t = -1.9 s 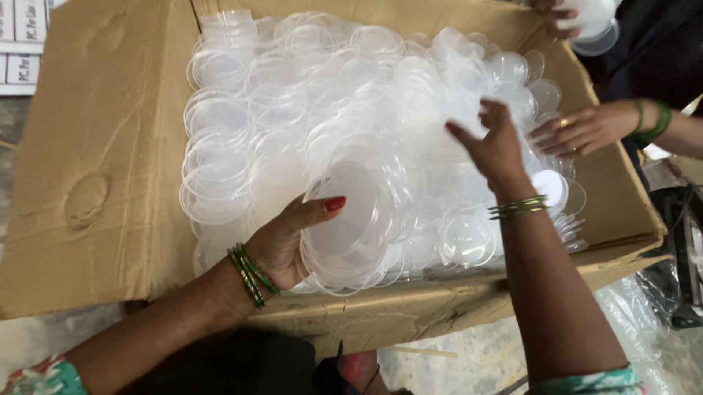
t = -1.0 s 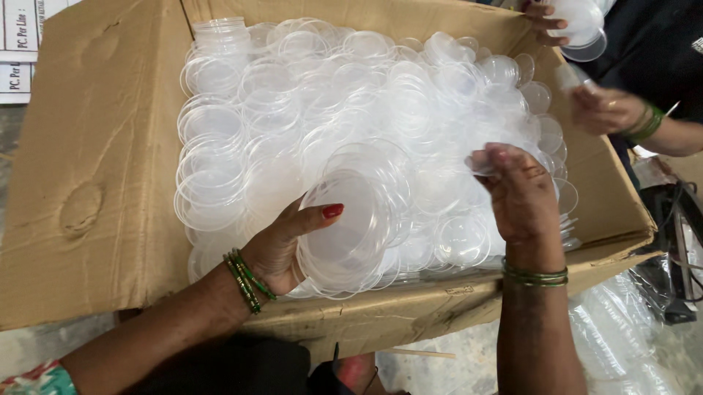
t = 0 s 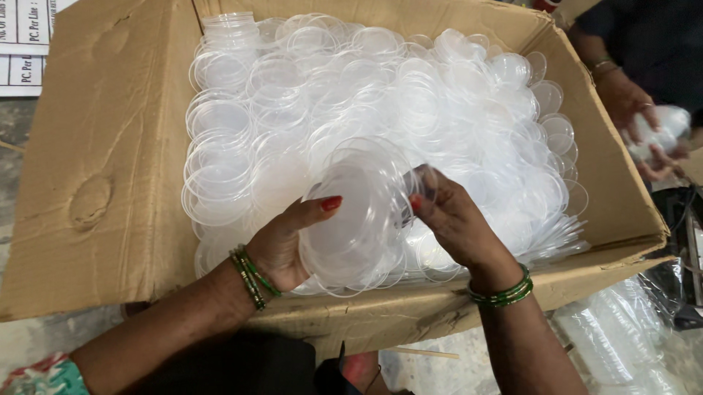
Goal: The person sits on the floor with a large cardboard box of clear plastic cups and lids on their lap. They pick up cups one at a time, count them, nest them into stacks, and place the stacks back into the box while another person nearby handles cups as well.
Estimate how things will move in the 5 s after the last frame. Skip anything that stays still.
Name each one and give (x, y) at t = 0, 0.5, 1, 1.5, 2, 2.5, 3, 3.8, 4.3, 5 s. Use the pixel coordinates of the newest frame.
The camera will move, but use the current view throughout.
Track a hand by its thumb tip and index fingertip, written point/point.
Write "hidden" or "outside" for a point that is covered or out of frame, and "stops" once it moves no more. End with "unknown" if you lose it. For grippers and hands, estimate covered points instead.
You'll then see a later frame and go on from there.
large stack of clear plastic lids: (354, 219) (356, 214) (356, 211) (360, 213) (362, 216) (365, 218) (365, 214) (360, 212) (368, 216) (379, 269)
left hand: (334, 199)/(365, 191) (334, 198)/(355, 183) (330, 198)/(357, 191) (336, 200)/(359, 186) (336, 204)/(363, 193) (332, 208)/(366, 199) (342, 203)/(370, 192) (334, 201)/(361, 189) (340, 204)/(369, 195) (365, 294)/(392, 208)
right hand: (407, 194)/(398, 193) (458, 172)/(419, 178) (414, 223)/(410, 217) (431, 222)/(430, 222) (469, 154)/(474, 160) (451, 179)/(423, 162) (441, 263)/(425, 224) (367, 255)/(370, 229) (462, 205)/(465, 167) (422, 262)/(477, 194)

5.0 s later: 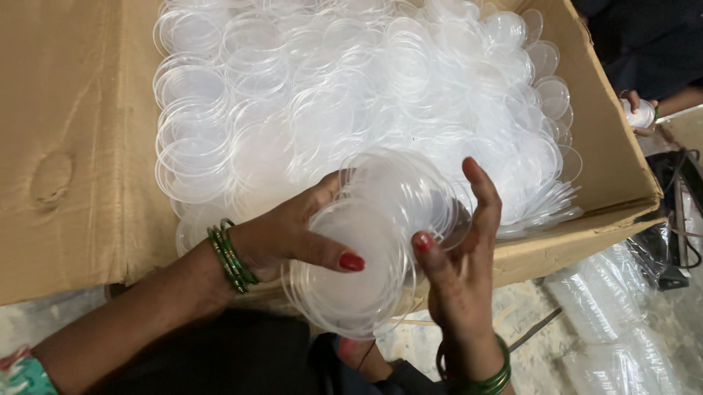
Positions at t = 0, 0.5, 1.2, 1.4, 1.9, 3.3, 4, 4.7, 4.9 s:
large stack of clear plastic lids: (371, 241) (391, 290) (435, 315) (445, 313) (478, 337) (435, 335) (413, 327) (415, 334) (410, 328)
left hand: (357, 267)/(383, 179) (373, 326)/(416, 219) (431, 347)/(446, 251) (440, 352)/(459, 246) (479, 365)/(519, 306) (415, 364)/(463, 299) (395, 317)/(428, 293) (390, 325)/(425, 301) (388, 315)/(424, 293)
right hand: (415, 233)/(471, 161) (398, 326)/(513, 223) (455, 319)/(502, 258) (480, 319)/(517, 263) (471, 356)/(481, 309) (402, 361)/(474, 334) (398, 347)/(457, 317) (403, 351)/(452, 321) (394, 348)/(450, 317)

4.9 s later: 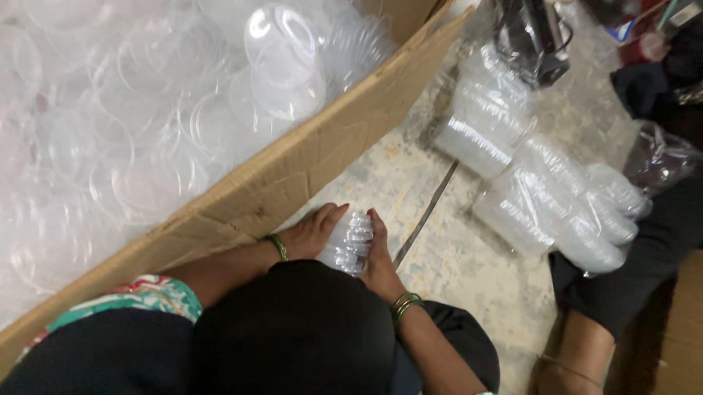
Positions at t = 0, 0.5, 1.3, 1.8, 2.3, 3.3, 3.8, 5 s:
large stack of clear plastic lids: (347, 242) (350, 239) (349, 237) (399, 229) (342, 158) (8, 258) (69, 231) (33, 237)
left hand: (326, 242)/(345, 204) (337, 258)/(347, 203) (338, 267)/(343, 201) (384, 263)/(380, 183) (343, 236)/(303, 63) outside (4, 272)/(44, 200) outside
right hand: (340, 268)/(376, 213) (338, 273)/(383, 206) (340, 271)/(372, 205) (400, 262)/(408, 197) (411, 201)/(398, 106) (369, 56)/(372, 40) (323, 13)/outside outside

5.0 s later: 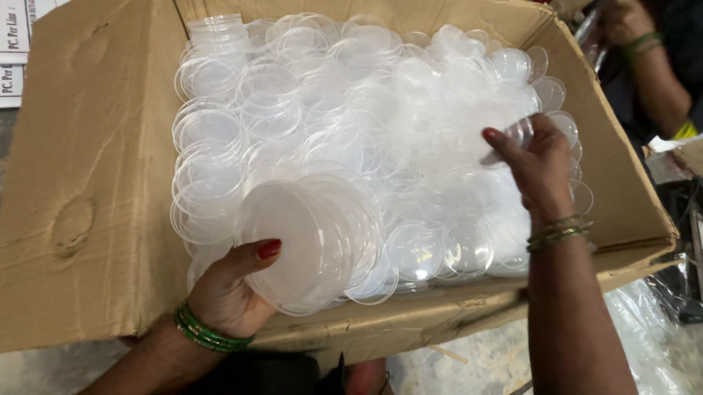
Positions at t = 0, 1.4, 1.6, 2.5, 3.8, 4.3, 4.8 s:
large stack of clear plastic lids: (308, 244) (349, 258) (375, 249) (579, 164) hidden hidden hidden
small stack of clear plastic lids: hidden hidden hidden hidden (523, 168) (510, 158) (573, 158)
left hand: (270, 250)/(288, 208) (301, 262)/(339, 249) (322, 254)/(361, 231) (571, 165)/(576, 135) unknown
right hand: (490, 131)/(502, 126) (498, 157)/(480, 170) (449, 177)/(447, 188) (561, 91)/(526, 87) (521, 130)/(513, 150) (532, 137)/(521, 136) (575, 129)/(560, 139)

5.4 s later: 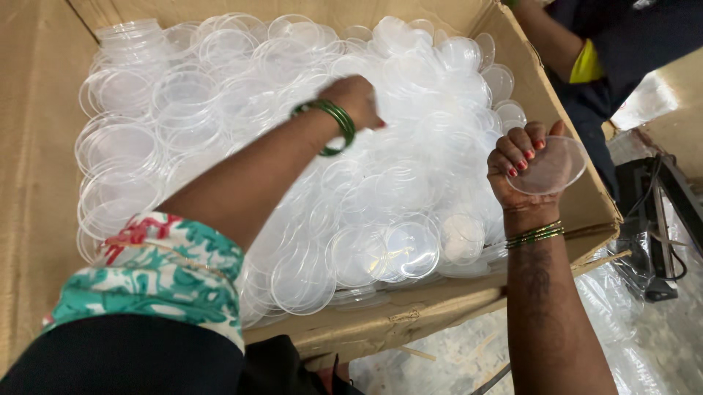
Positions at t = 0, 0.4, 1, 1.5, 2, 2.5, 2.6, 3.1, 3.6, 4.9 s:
small stack of clear plastic lids: (546, 165) (541, 162) (509, 156) (474, 157) (498, 149) (496, 149) (491, 147) (473, 156) (479, 166) (444, 172)
left hand: (383, 134)/(368, 119) (356, 133)/(351, 123) (408, 120)/(402, 103) (458, 114)/(433, 86) (387, 186)/(382, 153) (397, 101)/(408, 95) (410, 97)/(417, 99) (426, 129)/(418, 133) (416, 129)/(403, 132) (447, 176)/(432, 140)
right hand: (561, 119)/(542, 151) (556, 116)/(535, 149) (545, 111)/(501, 135) (492, 117)/(471, 130) (510, 115)/(504, 122) (505, 116)/(498, 118) (497, 116)/(489, 115) (471, 126)/(469, 120) (479, 124)/(476, 126) (454, 130)/(449, 143)

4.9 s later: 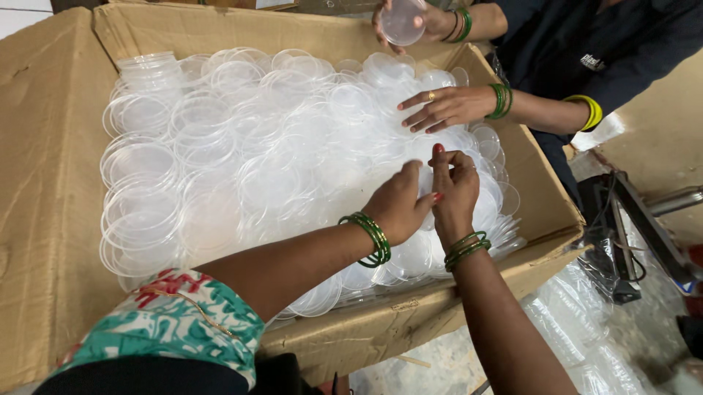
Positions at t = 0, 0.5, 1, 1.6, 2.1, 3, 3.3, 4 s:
small stack of clear plastic lids: (428, 189) (428, 146) (566, 116) (558, 128) (559, 131) (559, 120) stops
left hand: (432, 191)/(417, 160) (401, 201)/(375, 157) (365, 361)/(397, 303) (363, 370)/(391, 308) stops
right hand: (436, 151)/(432, 163) (446, 144)/(438, 135) (582, 104)/(566, 93) (576, 121)/(562, 115) (575, 127)/(561, 122) (580, 110)/(567, 105) (572, 117)/(561, 114) (571, 120)/(561, 118)

